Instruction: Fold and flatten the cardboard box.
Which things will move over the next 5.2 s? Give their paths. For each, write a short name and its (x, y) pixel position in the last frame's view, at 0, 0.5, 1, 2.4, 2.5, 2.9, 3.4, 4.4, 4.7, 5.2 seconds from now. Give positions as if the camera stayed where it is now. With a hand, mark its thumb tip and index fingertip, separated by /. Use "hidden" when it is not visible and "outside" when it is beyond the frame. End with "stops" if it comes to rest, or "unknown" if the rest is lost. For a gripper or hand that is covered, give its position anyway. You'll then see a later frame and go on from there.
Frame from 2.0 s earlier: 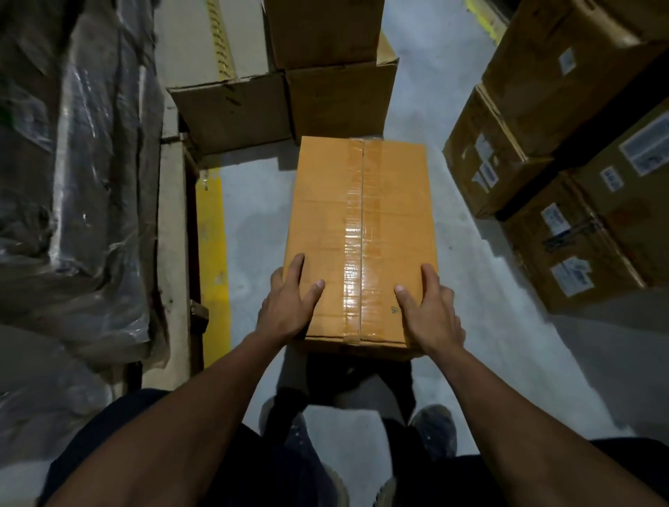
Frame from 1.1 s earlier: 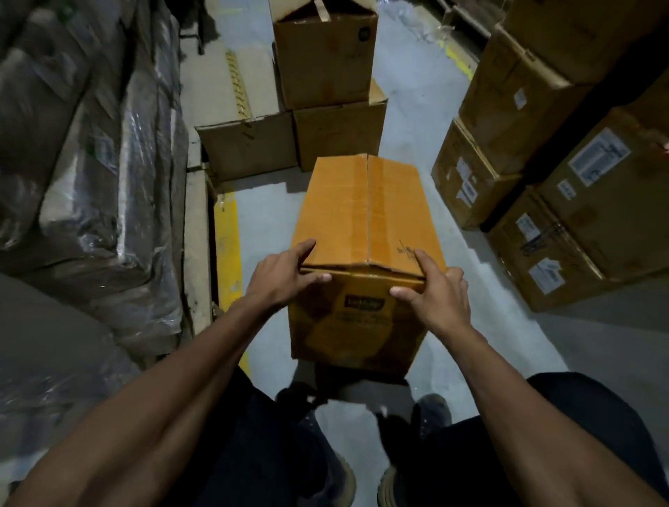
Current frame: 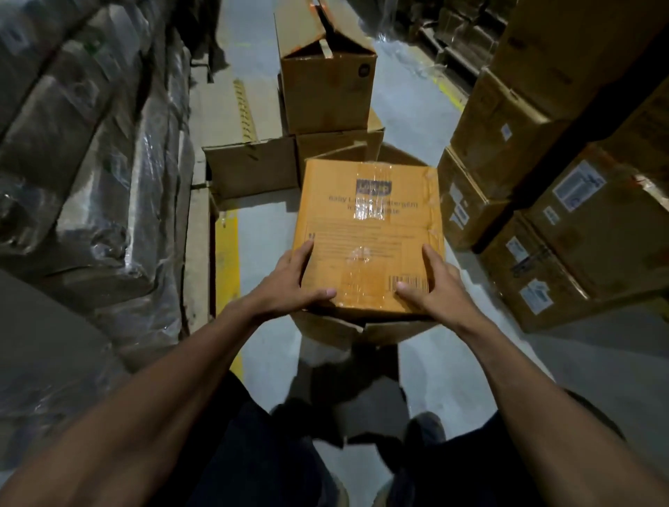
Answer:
orange LuvLap cardboard box: (369, 246) (370, 241) (369, 296) (372, 281) (366, 285) (365, 294) (366, 291) (360, 298) stops
left hand: (342, 289)/(315, 237) (333, 300)/(309, 239) (332, 215)/(303, 190) (316, 263)/(307, 278) (320, 273)/(301, 283) (345, 287)/(330, 262) (382, 309)/(362, 291) (303, 304)/(294, 310) (302, 303)/(298, 313) (299, 303)/(292, 312)
right hand: (391, 283)/(426, 242) (398, 310)/(425, 248) (425, 225)/(446, 194) (414, 274)/(432, 288) (403, 280)/(422, 289) (398, 293)/(427, 296) (398, 295)/(428, 296) (397, 295)/(427, 296) (397, 294)/(428, 295) (349, 304)/(353, 284)

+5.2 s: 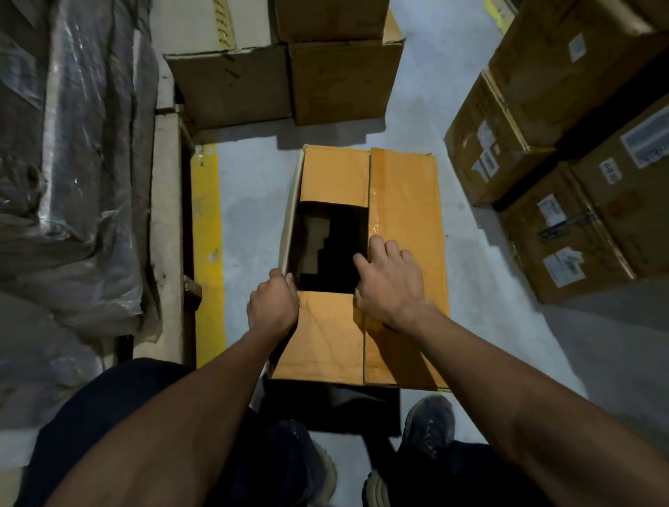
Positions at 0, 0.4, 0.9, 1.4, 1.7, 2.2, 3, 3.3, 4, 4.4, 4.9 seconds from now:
orange LuvLap cardboard box: (363, 268) (373, 270) (375, 269) (367, 268) (369, 268) (369, 285) (363, 288) (367, 289) (369, 272) (367, 250) (364, 264)
left hand: (287, 272)/(279, 281) (288, 273)/(278, 281) (288, 273)/(278, 280) (299, 270)/(285, 248) (351, 267)/(332, 291) (388, 404)/(361, 368) (369, 414)/(354, 386) (388, 348)/(355, 368) (376, 173)/(374, 174) (388, 166)/(385, 136) (379, 167)/(380, 149)
right hand: (350, 279)/(356, 252) (441, 254)/(454, 233) (481, 270)/(516, 259) (435, 268)/(438, 286) (436, 279)/(443, 291) (443, 313)/(454, 314) (438, 319)/(451, 306) (436, 303)/(458, 292) (434, 243)/(442, 239) stops

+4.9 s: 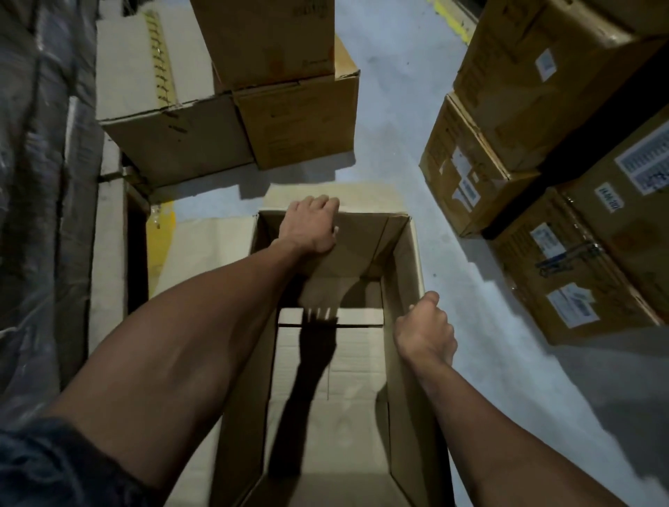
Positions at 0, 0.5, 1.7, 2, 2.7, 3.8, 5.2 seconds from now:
orange LuvLap cardboard box: (329, 345) (327, 369) (346, 372) (356, 374) (334, 313) (339, 348) (360, 339)
left hand: (335, 225)/(335, 202) (257, 340)/(237, 299) (207, 393)/(214, 385) (226, 377)/(197, 315) (382, 439)/(366, 397) (298, 313)/(273, 245) (182, 354)/(192, 289)
right hand: (410, 315)/(423, 303) (419, 361)/(434, 355) (479, 390)/(482, 377) (488, 398)/(489, 380) (487, 367)/(485, 349) (481, 365)/(489, 370) (526, 376)/(540, 319)

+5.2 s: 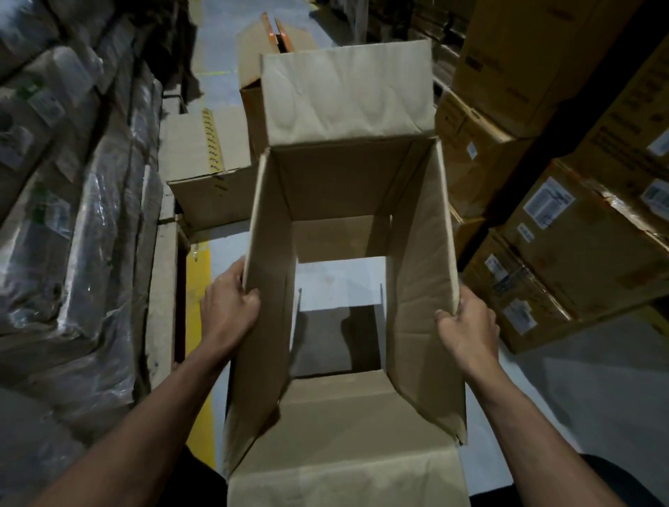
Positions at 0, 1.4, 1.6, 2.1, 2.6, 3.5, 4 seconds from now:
orange LuvLap cardboard box: (350, 287) (308, 290) (300, 273) (284, 93) (265, 29) outside outside
left hand: (256, 293)/(264, 259) (289, 308)/(285, 319) (263, 277)/(264, 280) (187, 69)/(180, 115) (160, 21)/(167, 47) outside/(274, 101) outside/(44, 183)
right hand: (438, 307)/(447, 281) (362, 282)/(369, 275) (379, 316)/(383, 319) (411, 182)/(394, 207) (411, 60)/(411, 104) outside outside

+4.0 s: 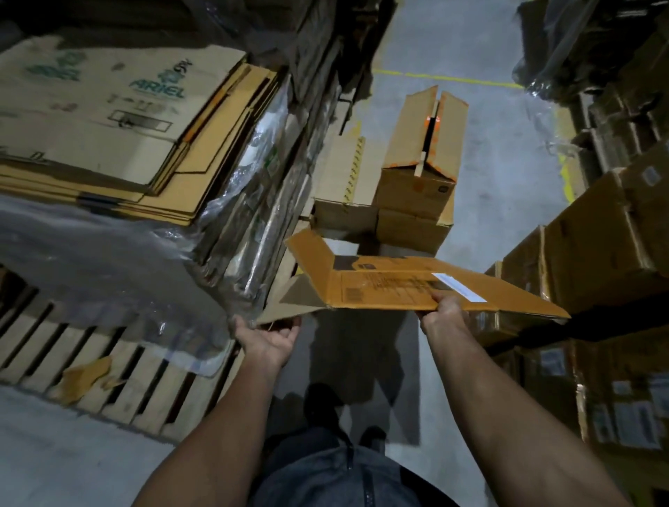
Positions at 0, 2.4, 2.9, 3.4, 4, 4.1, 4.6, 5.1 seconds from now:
orange LuvLap cardboard box: (402, 287) (221, 78) (139, 14) (119, 48) (109, 49) (104, 49) (98, 55) (107, 58)
left hand: (242, 308)/(278, 308) (105, 140)/(128, 171) (47, 95)/(79, 122) (81, 136)/(70, 159) (95, 144)/(67, 155) (90, 141)/(65, 150) (102, 154)/(74, 167) (121, 159)/(102, 167)

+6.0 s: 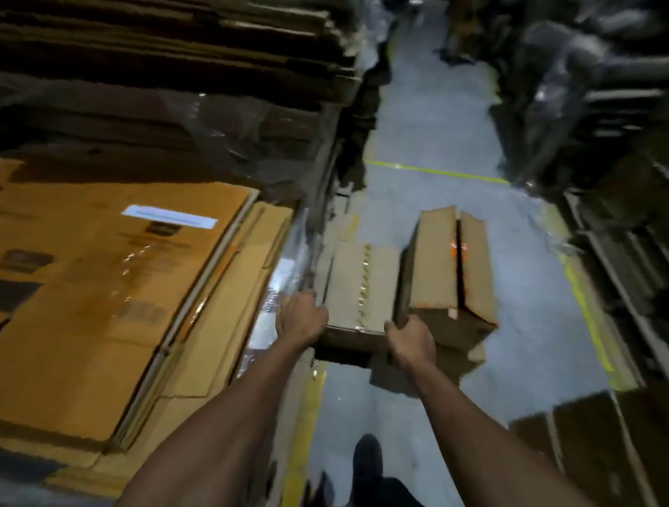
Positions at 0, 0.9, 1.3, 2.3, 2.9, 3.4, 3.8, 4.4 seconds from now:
brown cardboard box with orange-logo tape: (453, 274) (453, 274) (450, 274) (473, 356) outside outside outside outside
left hand: (320, 304)/(313, 302) (433, 258)/(416, 263) (435, 276)/(421, 280) (453, 359)/(418, 363) outside outside outside outside
right hand: (389, 319)/(405, 319) (492, 269)/(506, 281) (477, 277)/(489, 293) (526, 376)/(533, 399) outside outside outside outside

